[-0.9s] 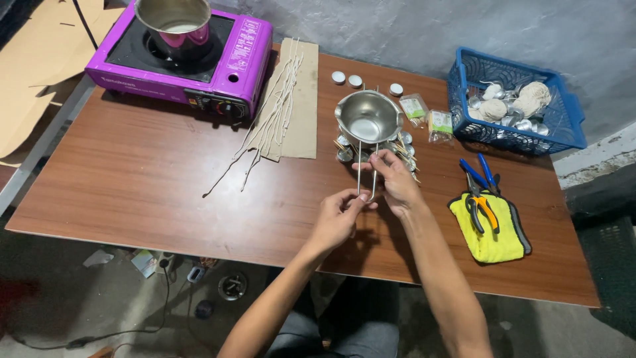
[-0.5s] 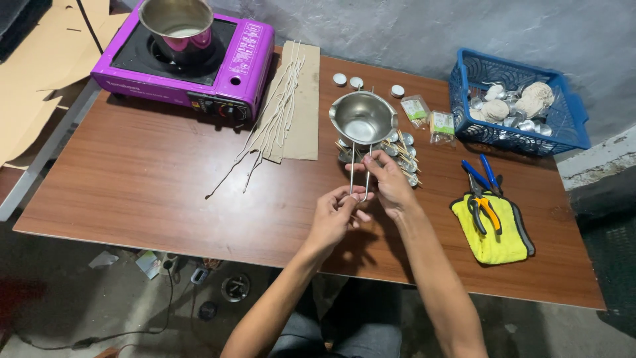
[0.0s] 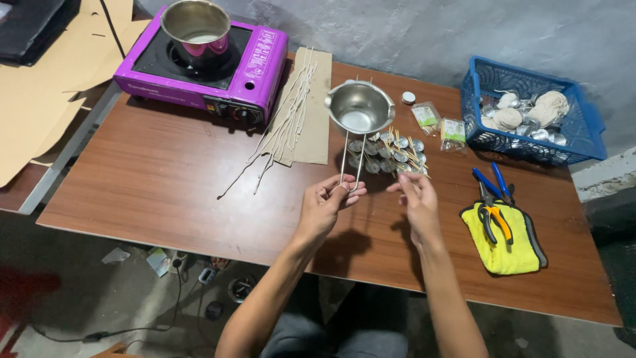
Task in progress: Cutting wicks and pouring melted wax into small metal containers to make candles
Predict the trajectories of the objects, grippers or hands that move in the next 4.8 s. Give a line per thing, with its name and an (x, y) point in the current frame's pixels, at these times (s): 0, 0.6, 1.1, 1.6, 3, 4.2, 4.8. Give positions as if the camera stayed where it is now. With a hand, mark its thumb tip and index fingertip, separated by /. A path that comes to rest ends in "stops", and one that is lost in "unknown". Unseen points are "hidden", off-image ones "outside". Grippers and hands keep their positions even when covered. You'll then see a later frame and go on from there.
steel melting bowl with wire handle: (360, 108) (272, 4) outside (186, 2) (199, 18) (201, 25) (201, 25)
left hand: (349, 184)/(355, 177) (264, 84)/(268, 82) (191, 32)/(192, 33) (192, 59)/(193, 58) (202, 82)/(202, 84) (259, 211)/(261, 206) (283, 223)/(283, 219)
right hand: (402, 177)/(401, 174) (494, 255)/(511, 253) (488, 264)/(507, 262) (488, 263)/(507, 262) (489, 264)/(507, 262) (504, 240)/(532, 224) (479, 206)/(494, 198)

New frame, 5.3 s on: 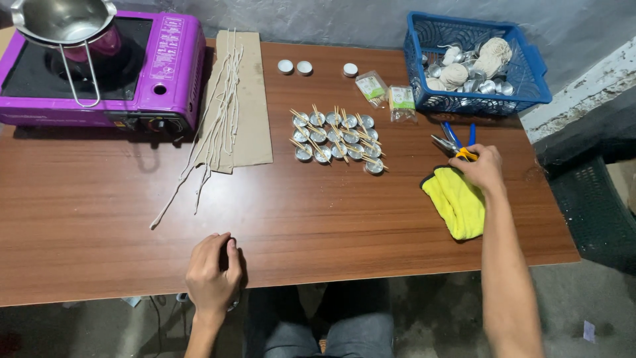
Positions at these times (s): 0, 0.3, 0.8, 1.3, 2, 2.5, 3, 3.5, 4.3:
yellow cloth with gray trim: (459, 203) (459, 203) (459, 203) (463, 202) (416, 233) (348, 229) (302, 232) (316, 287) (469, 219)
left hand: (229, 241)/(227, 236) (228, 242)/(227, 237) (227, 242)/(227, 238) (227, 243)/(227, 239) (231, 243)/(229, 239) (233, 243)/(230, 240) (223, 243)/(225, 236) (191, 262)/(194, 234) (228, 247)/(220, 233)
right hand: (451, 159)/(465, 151) (459, 157)/(471, 144) (458, 150)/(472, 134) (441, 196)/(461, 184) (380, 237)/(399, 214) (308, 243)/(318, 209) (271, 251)/(270, 218) (298, 295)/(291, 295) (449, 205)/(461, 190)

